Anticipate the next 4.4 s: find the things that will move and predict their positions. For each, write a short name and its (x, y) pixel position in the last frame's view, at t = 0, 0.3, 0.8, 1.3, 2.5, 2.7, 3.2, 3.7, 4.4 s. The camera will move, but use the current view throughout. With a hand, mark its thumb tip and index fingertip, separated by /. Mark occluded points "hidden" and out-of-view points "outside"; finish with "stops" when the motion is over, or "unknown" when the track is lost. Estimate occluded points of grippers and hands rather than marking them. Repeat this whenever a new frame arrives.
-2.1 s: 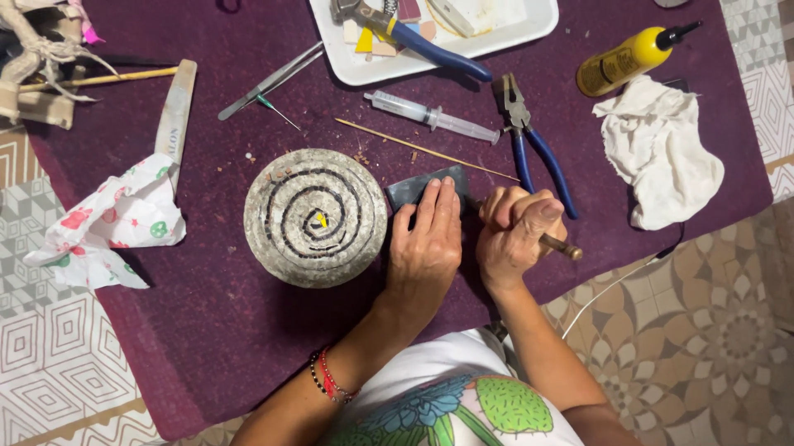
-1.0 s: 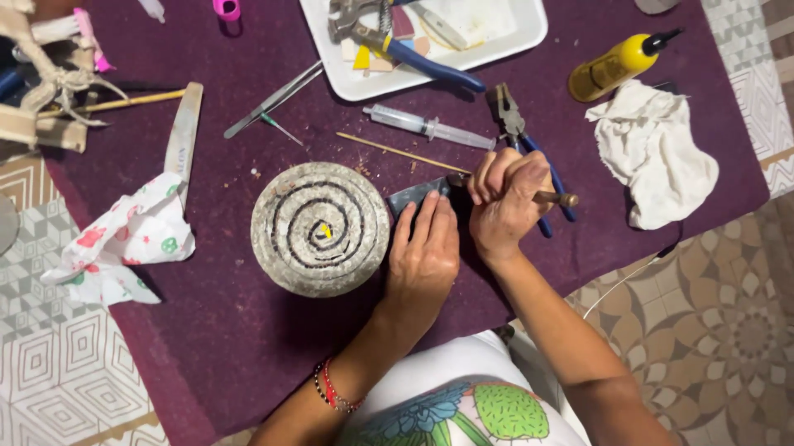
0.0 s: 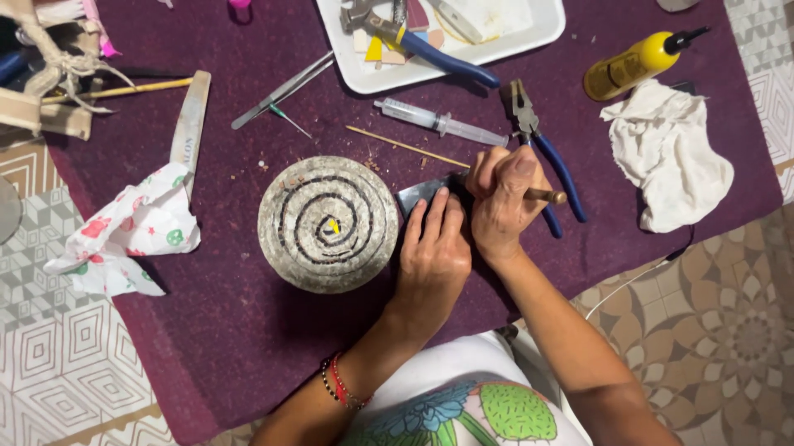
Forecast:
glass cutter with brass end: (521, 192) (524, 197) (536, 223) (543, 259) (434, 56) (438, 30) (435, 14) stops
dark rectangular tile: (432, 197) (434, 198) (439, 198) (441, 202) (442, 205) (453, 204) (457, 201) (463, 192) (365, 113)
blue-handled flat-jaw pliers: (530, 136) (530, 136) (530, 136) (530, 136) (530, 136) (530, 136) (530, 134) (563, 142) (478, 189)
left hand: (448, 222)/(456, 211) (446, 226)/(455, 212) (453, 220)/(458, 205) (457, 219)/(458, 204) (444, 227)/(451, 197) (440, 222)/(446, 191) (442, 220)/(449, 188) (464, 197)/(463, 170) (360, 83)/(338, 66)
right hand: (529, 156)/(489, 183) (530, 160)/(491, 186) (541, 186)/(505, 209) (554, 227)/(516, 244) (420, 63)/(394, 47) (435, 44)/(405, 10) (529, 196)/(548, 184) (557, 189)/(557, 205) (471, 242)/(467, 254)

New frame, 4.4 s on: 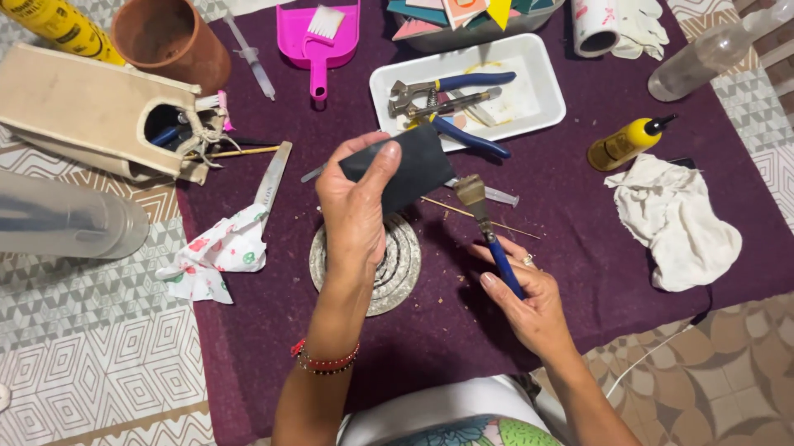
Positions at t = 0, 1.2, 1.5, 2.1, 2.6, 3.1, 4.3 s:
dark rectangular tile: (399, 168) (419, 181) (419, 181) (428, 193) (439, 198) (437, 194) (520, 100)
blue-handled flat-jaw pliers: (489, 233) (479, 232) (480, 232) (488, 240) (493, 247) (489, 244) (519, 240)
left hand: (397, 148)/(383, 137) (420, 160)/(406, 149) (421, 162)/(408, 151) (432, 173)/(419, 166) (444, 180)/(430, 174) (441, 175)/(428, 166) (496, 105)/(516, 57)
right hand: (482, 277)/(479, 288) (474, 276)/(474, 294) (475, 274)/(476, 290) (471, 284)/(486, 277) (480, 292)/(491, 290) (480, 304)/(477, 293) (523, 313)/(504, 258)

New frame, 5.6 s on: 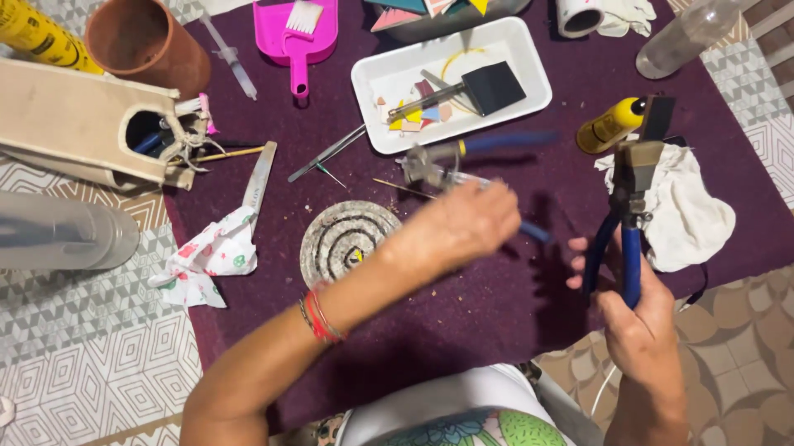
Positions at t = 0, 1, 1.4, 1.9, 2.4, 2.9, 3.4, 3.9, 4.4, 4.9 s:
blue-handled flat-jaw pliers: (630, 216) (477, 229) (465, 235) (467, 238) (472, 233) (473, 233) (485, 234) (458, 243) (457, 243) (452, 240)
tile nippers with blue and yellow handles: (457, 167) (458, 186) stops
narrow dark tile strip: (658, 120) (451, 157) (429, 163) (420, 166) (429, 167) (404, 152) (402, 187) (404, 170) (416, 176) (415, 180)
left hand: (486, 215)/(498, 220) (424, 150)/(438, 137) (413, 146)/(442, 151) (400, 143)/(427, 148) (414, 151)/(441, 155) (377, 137)/(409, 131) (403, 186)/(392, 152) (385, 140)/(381, 130) (397, 147)/(397, 145) (395, 148)/(398, 150)
right hand: (600, 295)/(607, 227) (497, 297)/(484, 228) (489, 301)/(491, 224) (489, 304)/(488, 232) (498, 302)/(492, 224) (497, 298)/(482, 229) (490, 281)/(490, 225) (466, 296)/(465, 240) (472, 300)/(462, 240) (460, 297)/(456, 239)

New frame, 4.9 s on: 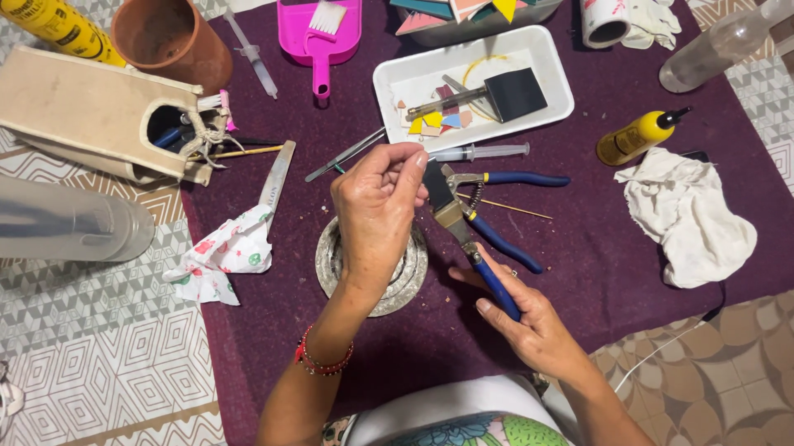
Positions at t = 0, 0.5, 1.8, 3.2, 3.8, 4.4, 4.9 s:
blue-handled flat-jaw pliers: (470, 248) (472, 245) (483, 266) (568, 201) (515, 173) (416, 132) (291, 134)
narrow dark tile strip: (437, 186) (438, 184) (454, 202) (436, 209) (441, 218) (406, 198) (371, 177)
left hand: (421, 154)/(423, 155) (423, 157)/(426, 158) (445, 180)/(446, 178) (434, 195)/(441, 192) (439, 202)/(448, 198) (450, 233)/(454, 214) (357, 157)/(361, 150)
right hand: (477, 305)/(474, 246) (476, 301)/(474, 245) (467, 310)/(486, 308) (552, 240)/(578, 203) (521, 213)/(524, 186) (442, 170)/(437, 143) (336, 146)/(325, 138)

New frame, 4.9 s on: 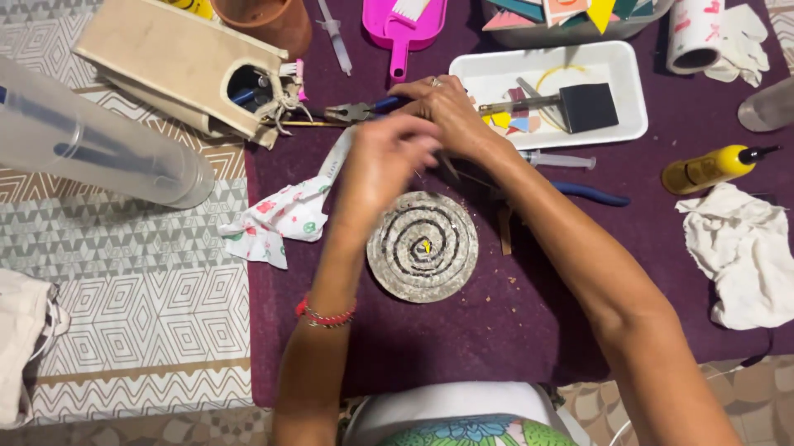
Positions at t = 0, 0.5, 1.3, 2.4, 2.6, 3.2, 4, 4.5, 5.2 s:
blue-handled flat-jaw pliers: (372, 109) (366, 125) stops
tile nippers with blue and yellow handles: (536, 198) (536, 198) (563, 192) (509, 174) (502, 175) (497, 179) (499, 182) (505, 177) (515, 169)
narrow dark tile strip: (444, 164) (355, 126) (394, 149) (416, 136) (426, 145) (429, 148) (430, 150) (437, 155) (436, 152)
left hand: (436, 142)/(440, 135) (339, 116)/(342, 107) (401, 161)/(393, 141) (417, 139)/(413, 122) (430, 151)/(404, 113) (433, 157)/(416, 117) (424, 139)/(448, 131) (426, 143)/(451, 135) (434, 143)/(454, 137)
right hand: (403, 129)/(393, 120) (488, 155)/(485, 132) (600, 221)/(616, 205) (520, 196)/(541, 171) (517, 197)/(539, 170) (516, 200)/(533, 174) (521, 200)/(545, 188) (530, 194)/(558, 155) (571, 185)/(590, 134)

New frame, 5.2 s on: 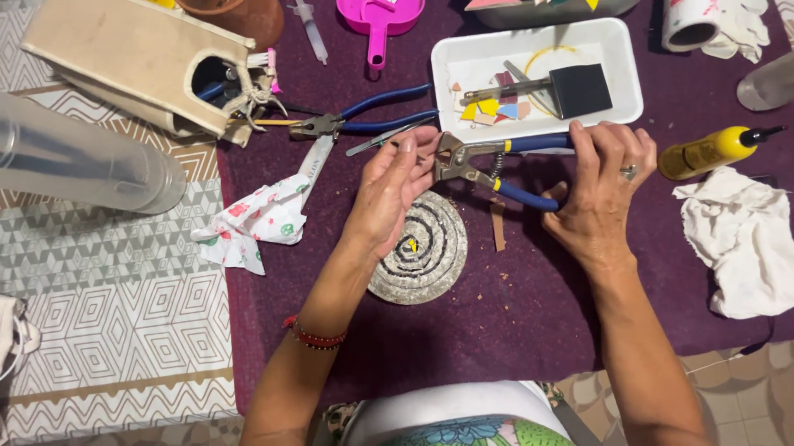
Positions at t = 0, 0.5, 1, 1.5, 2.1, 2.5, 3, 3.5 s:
tile nippers with blue and yellow handles: (500, 165) (506, 160) (509, 161) (492, 184) (489, 184) (490, 183) (490, 185) (483, 187)
left hand: (411, 141)/(433, 133) (421, 155)/(441, 142) (414, 142)/(425, 141) (403, 138)/(396, 136) (418, 146)/(404, 141) (422, 149)/(406, 142) (409, 148)/(436, 123) (395, 151)/(419, 135)
right hand: (559, 180)/(578, 125) (562, 196)/(582, 118) (560, 196)/(578, 125) (510, 215)/(513, 179) (508, 216)/(506, 178) (507, 218)/(507, 179) (511, 217)/(510, 192) (503, 216)/(512, 189)

